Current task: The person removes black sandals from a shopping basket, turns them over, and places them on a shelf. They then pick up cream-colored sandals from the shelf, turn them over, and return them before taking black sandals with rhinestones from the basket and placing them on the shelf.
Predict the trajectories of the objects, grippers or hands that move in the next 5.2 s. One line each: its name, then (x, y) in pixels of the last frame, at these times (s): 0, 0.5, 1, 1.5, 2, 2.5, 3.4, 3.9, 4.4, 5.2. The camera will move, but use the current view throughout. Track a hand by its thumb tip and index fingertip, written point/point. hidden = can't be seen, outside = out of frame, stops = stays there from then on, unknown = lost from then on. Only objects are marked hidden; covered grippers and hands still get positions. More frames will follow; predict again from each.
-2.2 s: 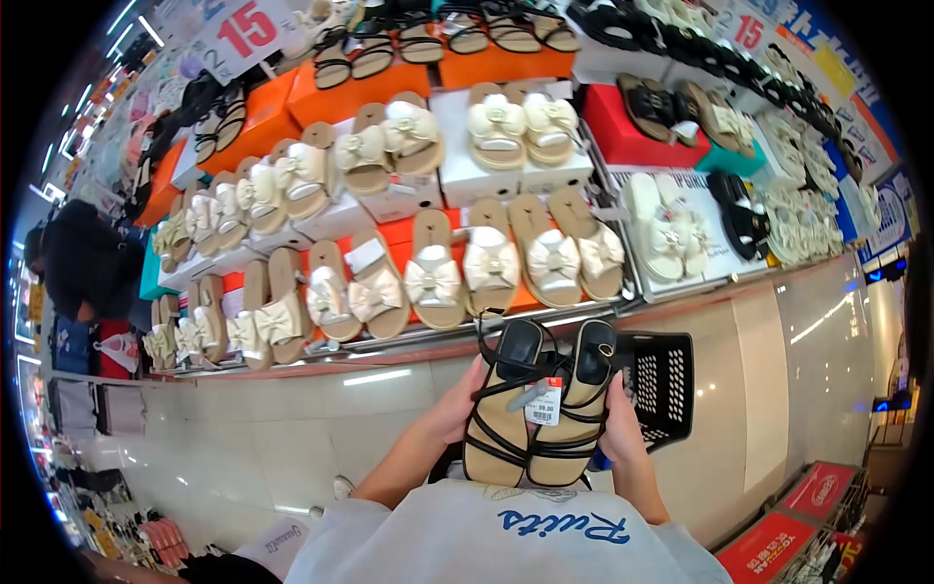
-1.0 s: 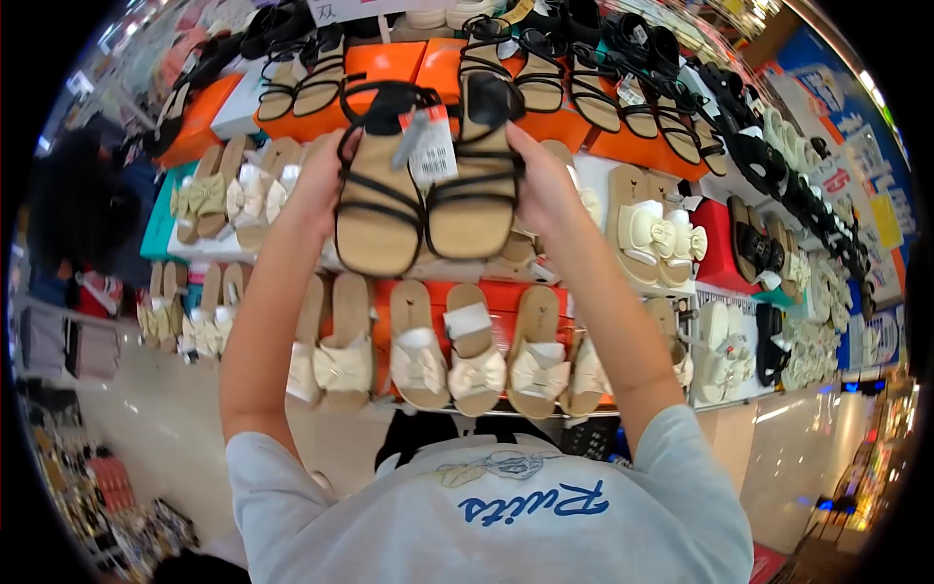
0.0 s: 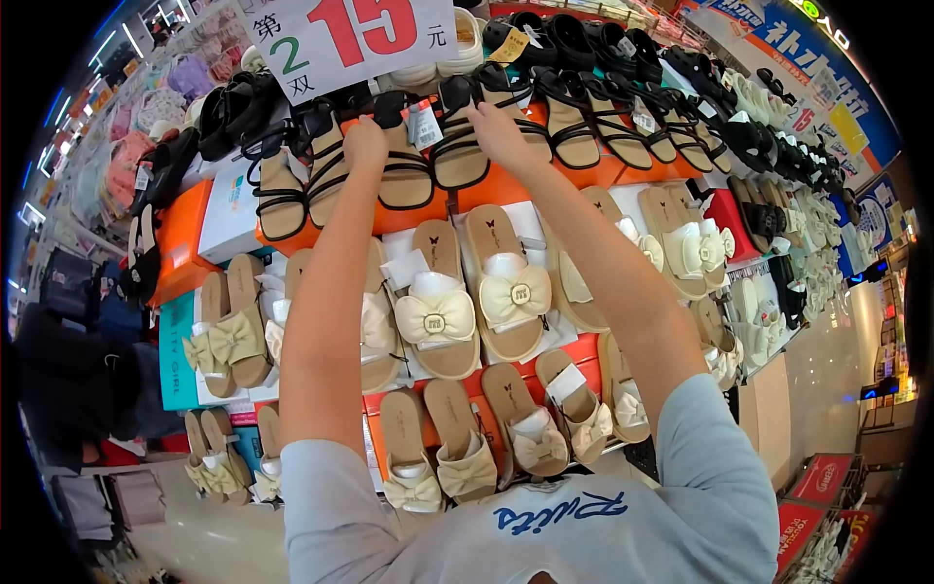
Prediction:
pair of black strappy sandals: (430, 149) (436, 146) (426, 141) (426, 143) (451, 180) (451, 180) hidden hidden hidden hidden
black shopping basket with blue handle: (720, 426) (720, 426) (720, 426) (720, 426) (720, 426) (720, 426) (732, 468) (751, 448) (765, 413) (775, 403)
left hand: (375, 122)/(367, 129) (435, 196)/(376, 164) (425, 185)/(375, 153) (427, 183)/(374, 152) (447, 195)/(391, 161) (606, 489)/(618, 471) (724, 478)/(728, 467) (738, 465)/(733, 462) (753, 453)/(746, 449) (774, 433)/(764, 431)
right hand: (463, 113)/(471, 125) (454, 191)/(493, 146) (455, 178)/(462, 132) (487, 177)/(461, 161) (484, 215)/(490, 182) (655, 441)/(664, 432) (697, 496)/(701, 493) (713, 493)/(716, 489) (738, 478)/(742, 474) (757, 456)/(759, 455)

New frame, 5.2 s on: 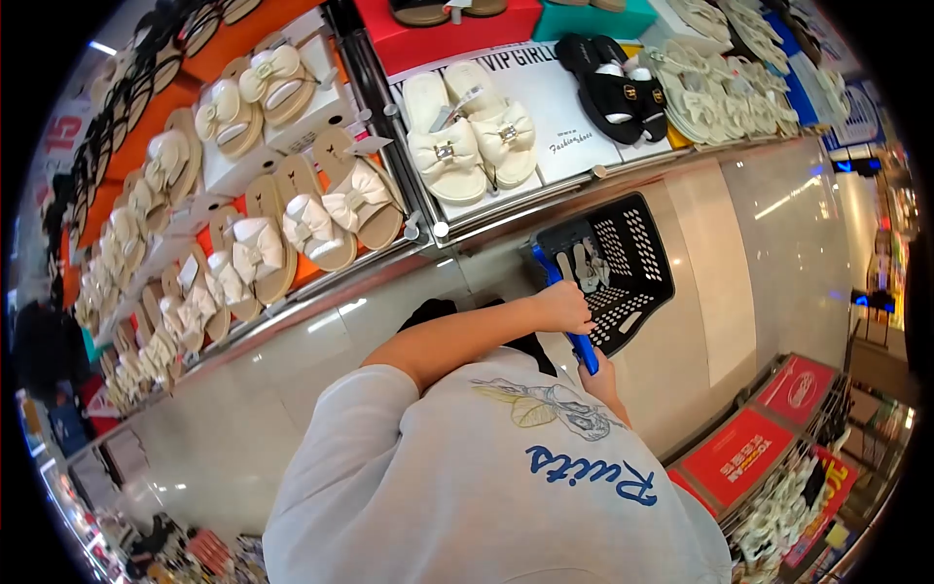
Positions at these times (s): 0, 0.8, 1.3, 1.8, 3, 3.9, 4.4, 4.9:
pair of cream bow sandals with gold buckles: (467, 131) (467, 131) (467, 139) (463, 183) hidden (438, 196) (442, 195) (487, 194)
black shopping basket with blue handle: (606, 273) (573, 219) stops
left hand: (589, 328)/(568, 320) (416, 160)/(408, 146) (414, 138)/(433, 137) (381, 163)/(413, 167) unknown
right hand: (581, 362)/(586, 360) (560, 125)/(541, 131) (501, 94)/(497, 124) (509, 153)/(498, 159) (525, 182)/(534, 129) (544, 196)/(537, 164) (457, 271)/(456, 211) (510, 186)/(492, 161)

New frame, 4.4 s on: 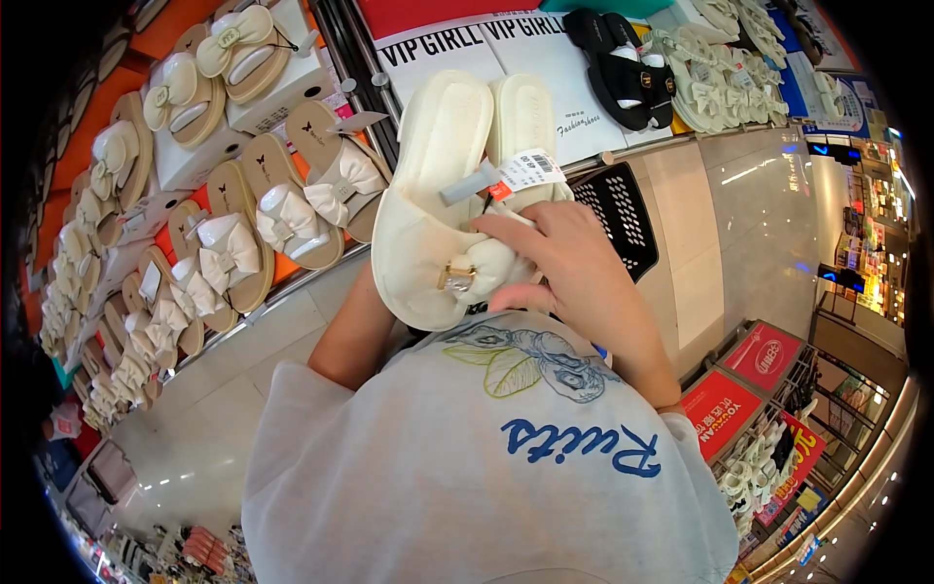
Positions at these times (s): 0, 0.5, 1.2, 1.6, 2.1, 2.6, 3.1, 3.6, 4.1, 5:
pair of cream bow sandals with gold buckles: (467, 197) (533, 209) (498, 233) (495, 219) (450, 196) (460, 171) (494, 193) (469, 117) (458, 105) (469, 118)
left hand: (463, 196)/(469, 145) (328, 146)/(372, 113) (381, 166)/(393, 130) (348, 165)/(373, 129) (391, 131)/(437, 118) (372, 151)/(443, 127) (444, 143)/(493, 151) (438, 160)/(447, 144) (483, 182)/(406, 124) (479, 197)/(419, 130)
right hand: (498, 297)/(496, 227) (574, 212)/(549, 176) (495, 271)/(478, 244) (500, 240)/(490, 216) (510, 250)/(497, 201) (482, 306)/(497, 245) (517, 273)/(538, 228) (503, 177)/(511, 135) (468, 157)/(485, 122) (508, 118)/(523, 83)

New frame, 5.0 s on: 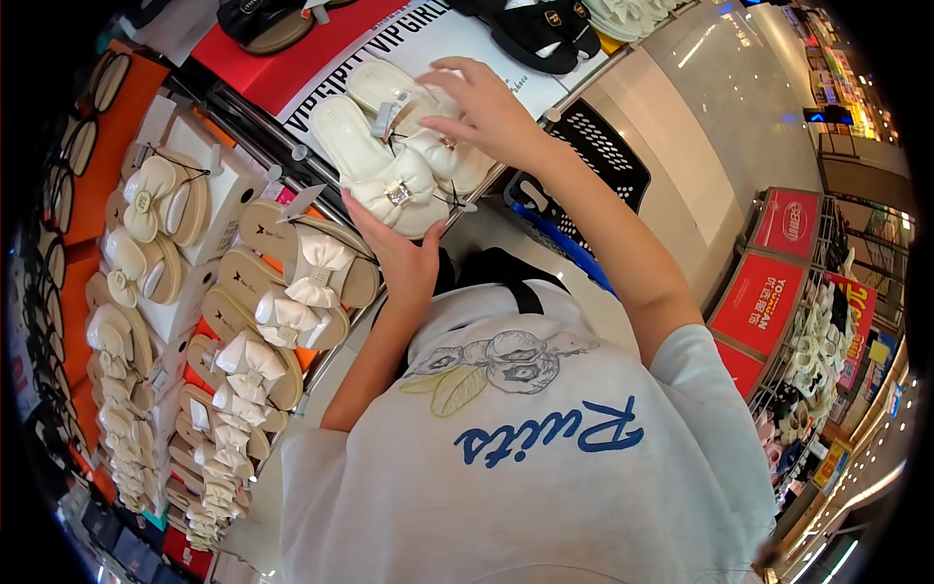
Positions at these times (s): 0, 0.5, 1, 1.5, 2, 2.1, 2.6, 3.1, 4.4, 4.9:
black shopping basket with blue handle: (581, 178) (581, 178) (600, 240) (555, 299) (506, 342) (503, 345) (475, 363) (444, 378) (402, 392) (396, 403)
left hand: (442, 223)/(352, 194) (447, 238)/(364, 218) (487, 294)/(483, 282) (573, 338)/(555, 318) (536, 408)/(529, 378) (528, 421)/(518, 387) (489, 465)/(487, 429) (413, 486)/(411, 458) (316, 511)/(323, 487) (308, 507)/(317, 494)
right hand: (428, 140)/(425, 96) (588, 259)/(588, 247) (580, 295)/(588, 293) (538, 317)/(545, 319) (501, 364)/(512, 369) (493, 372)/(504, 376) (461, 414)/(470, 417) (419, 449)/(431, 453) (335, 488)/(341, 490) (311, 501)/(315, 495)

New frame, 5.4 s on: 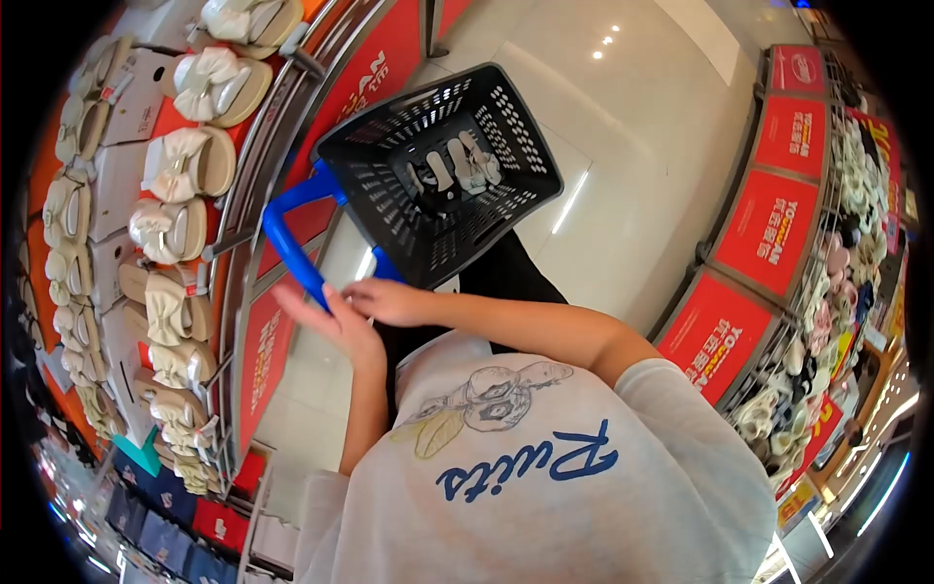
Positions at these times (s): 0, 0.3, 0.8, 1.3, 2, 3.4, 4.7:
pair of black rhinestone sandals: (429, 181) (429, 181) (429, 181) (430, 180) (439, 185) (470, 225) (396, 309)
left hand: (326, 288)/(289, 282) (435, 222)/(407, 207) (426, 197)/(416, 198) (414, 185)/(407, 186) (430, 174)/(424, 180) (408, 224)/(434, 192) (327, 350)/(342, 288)
right hand: (347, 304)/(339, 298) (437, 250)/(431, 253) (469, 173)/(468, 179) (445, 172)/(453, 164) (443, 174)/(450, 171) (491, 181)/(475, 180) (404, 225)/(388, 237)

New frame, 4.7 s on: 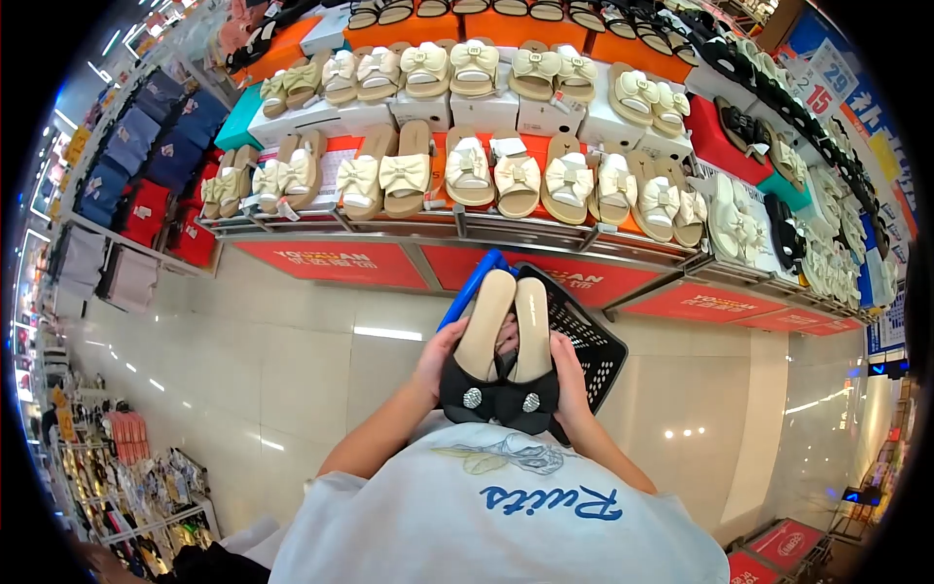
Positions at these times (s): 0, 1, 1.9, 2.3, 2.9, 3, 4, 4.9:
pair of black rhinestone sandals: (504, 355) (312, 266) (270, 184) (272, 120) (310, 40) (313, 37) (238, 117) (239, 114)
left hand: (468, 319)/(506, 318) (277, 241)/(306, 239) (236, 172)/(259, 165) (239, 108)/(258, 104) (283, 35)/(293, 36) (286, 30)/(296, 28) (224, 107)/(233, 104) (217, 112)/(227, 108)
right hand: (557, 340)/(541, 335) (343, 243)/(340, 240) (290, 152)/(290, 156) (288, 85)/(287, 90) (312, 20)/(308, 22) (318, 18)/(314, 20) (249, 95)/(252, 95) (248, 99)/(260, 101)

